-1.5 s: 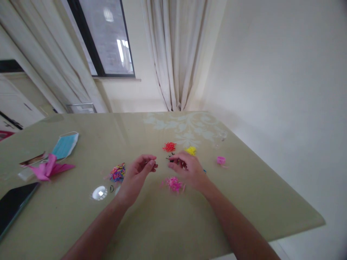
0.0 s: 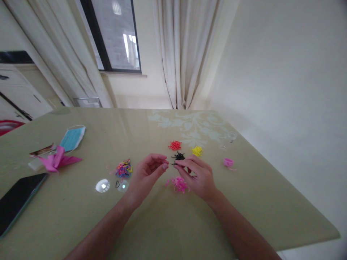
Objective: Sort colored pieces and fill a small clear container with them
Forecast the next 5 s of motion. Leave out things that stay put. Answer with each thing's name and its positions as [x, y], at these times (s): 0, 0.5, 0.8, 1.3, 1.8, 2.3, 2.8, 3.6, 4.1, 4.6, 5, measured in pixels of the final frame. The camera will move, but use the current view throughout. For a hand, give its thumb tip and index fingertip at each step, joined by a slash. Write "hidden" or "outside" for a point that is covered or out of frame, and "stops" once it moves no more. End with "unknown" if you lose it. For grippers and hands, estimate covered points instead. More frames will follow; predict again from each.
black rubber band: [174, 164] [181, 158] [180, 159] hidden hidden hidden hidden hidden hidden hidden hidden
pink rubber band: hidden hidden hidden hidden [170, 169] [171, 170] [173, 168] [178, 173] [175, 178] hidden hidden
red rubber band: hidden hidden hidden hidden hidden hidden hidden hidden hidden [157, 156] [171, 168]
left hand: [167, 164]/[165, 159] [136, 163]/[134, 164] [130, 162]/[135, 165] [148, 157]/[151, 157] [171, 170]/[169, 162] [171, 170]/[170, 167] [173, 170]/[172, 170] [143, 152]/[145, 152] [136, 160]/[136, 163] [156, 157]/[156, 158] [169, 168]/[171, 168]
right hand: [178, 165]/[175, 163] [182, 158]/[180, 157] [181, 158]/[179, 156] [180, 156]/[178, 157] [171, 171]/[168, 168] [173, 168]/[172, 167] [174, 168]/[172, 167] [178, 171]/[177, 172] [175, 177]/[174, 179] [172, 173]/[170, 164] [171, 170]/[171, 169]

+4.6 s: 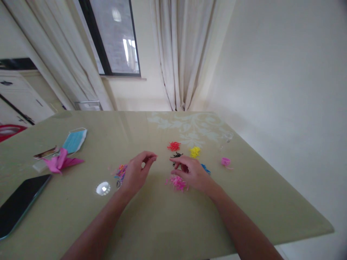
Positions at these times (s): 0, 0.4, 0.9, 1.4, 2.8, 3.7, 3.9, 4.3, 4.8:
red rubber band: [156, 157] [170, 167] [170, 168] [170, 167] [170, 166] [177, 145] [177, 145] hidden hidden
left hand: [155, 158]/[155, 159] [168, 167]/[170, 168] [168, 168]/[170, 169] [168, 168]/[169, 169] [167, 167]/[167, 166] [135, 159]/[136, 161] [134, 158]/[137, 161] [154, 154]/[155, 151] [162, 159]/[161, 158]
right hand: [171, 172]/[169, 164] [169, 169]/[169, 168] [171, 168]/[169, 167] [171, 168]/[169, 168] [171, 167]/[169, 167] [177, 146]/[175, 148] [178, 145]/[175, 147] [170, 156]/[169, 154] [163, 164]/[162, 161]

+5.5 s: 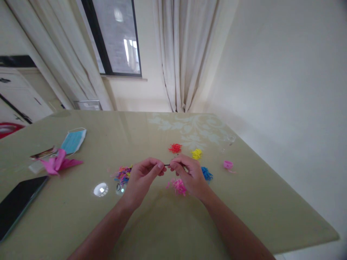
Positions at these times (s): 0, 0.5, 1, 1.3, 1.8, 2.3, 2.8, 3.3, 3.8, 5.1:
black rubber band: [167, 166] [180, 157] [179, 161] hidden hidden hidden hidden hidden hidden hidden
yellow rubber band: hidden hidden hidden hidden [156, 162] [166, 165] [167, 166] [167, 163] [197, 153] hidden
left hand: [164, 163]/[164, 169] [151, 166]/[150, 167] [133, 167]/[136, 169] [132, 166]/[137, 166] [155, 157]/[155, 157] [166, 164]/[164, 163] [164, 162]/[162, 162] [160, 161]/[160, 162] [140, 166]/[142, 170] [166, 166]/[168, 164]
right hand: [172, 162]/[169, 169] [181, 157]/[180, 159] [181, 162]/[180, 159] [184, 157]/[182, 157] [171, 161]/[171, 162] [166, 167]/[167, 168] [171, 163]/[168, 168] [172, 162]/[170, 166] [199, 152]/[197, 152] [169, 165]/[168, 165]

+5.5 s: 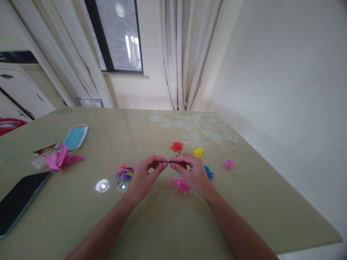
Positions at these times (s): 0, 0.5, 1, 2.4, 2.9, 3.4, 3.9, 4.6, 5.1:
black rubber band: [169, 162] [169, 162] [176, 159] hidden hidden hidden hidden hidden hidden
yellow rubber band: hidden hidden hidden [171, 163] [171, 165] [179, 156] [197, 150] hidden hidden
left hand: [166, 163]/[166, 163] [165, 162]/[165, 165] [162, 161]/[162, 164] [168, 165]/[168, 164] [167, 166]/[169, 166] [134, 167]/[135, 166] [138, 164]/[141, 164] [150, 155]/[151, 157] [168, 166]/[168, 164]
right hand: [170, 164]/[169, 162] [173, 162]/[172, 166] [178, 158]/[178, 162] [173, 164]/[172, 164] [174, 164]/[170, 164] [183, 159]/[181, 157] [198, 147]/[197, 149] [198, 145]/[196, 148] [170, 166]/[168, 165]

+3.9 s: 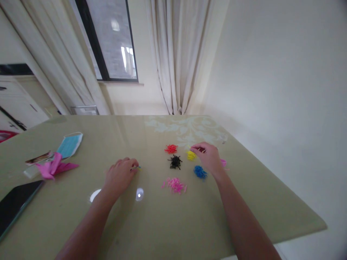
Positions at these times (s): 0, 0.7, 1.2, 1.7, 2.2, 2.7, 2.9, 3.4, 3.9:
yellow rubber band: hidden hidden [164, 166] [163, 164] [165, 166] [191, 149] [194, 153] hidden hidden
left hand: [134, 168]/[137, 168] [145, 158]/[146, 160] [162, 167]/[162, 165] [161, 165]/[161, 163] [161, 165]/[162, 164] [141, 169]/[144, 168] [139, 167]/[142, 171] [158, 162]/[160, 161] [162, 165]/[162, 165]
right hand: [191, 148]/[191, 150] [191, 146]/[190, 149] [164, 167]/[163, 167] [166, 165]/[164, 165] [168, 163]/[168, 171] [192, 147]/[191, 148] [195, 150]/[193, 151] [188, 148]/[187, 150] [166, 167]/[165, 168]

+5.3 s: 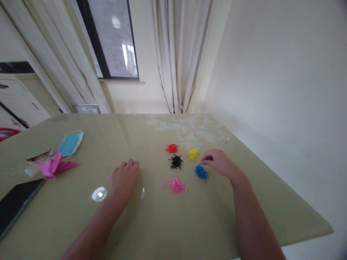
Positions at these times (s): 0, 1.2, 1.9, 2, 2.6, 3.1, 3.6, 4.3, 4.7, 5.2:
pink rubber band: hidden hidden [167, 168] [167, 168] [168, 171] [175, 177] [173, 180] hidden hidden hidden
black rubber band: hidden hidden hidden hidden hidden hidden hidden [167, 170] [167, 168] [179, 151]
left hand: [131, 169]/[136, 171] [149, 161]/[151, 163] [165, 170]/[166, 169] [165, 170]/[166, 169] [163, 167]/[165, 173] [152, 165]/[154, 160] [147, 165]/[154, 166] [166, 172]/[166, 168] [164, 169]/[165, 167] [145, 164]/[145, 162]
right hand: [201, 162]/[200, 165] [175, 161]/[175, 162] [170, 168]/[168, 169] [170, 168]/[169, 169] [171, 167]/[170, 174] [174, 175]/[177, 179] [176, 179]/[173, 181] [167, 170]/[166, 171] [169, 168]/[168, 170] [183, 152]/[182, 154]

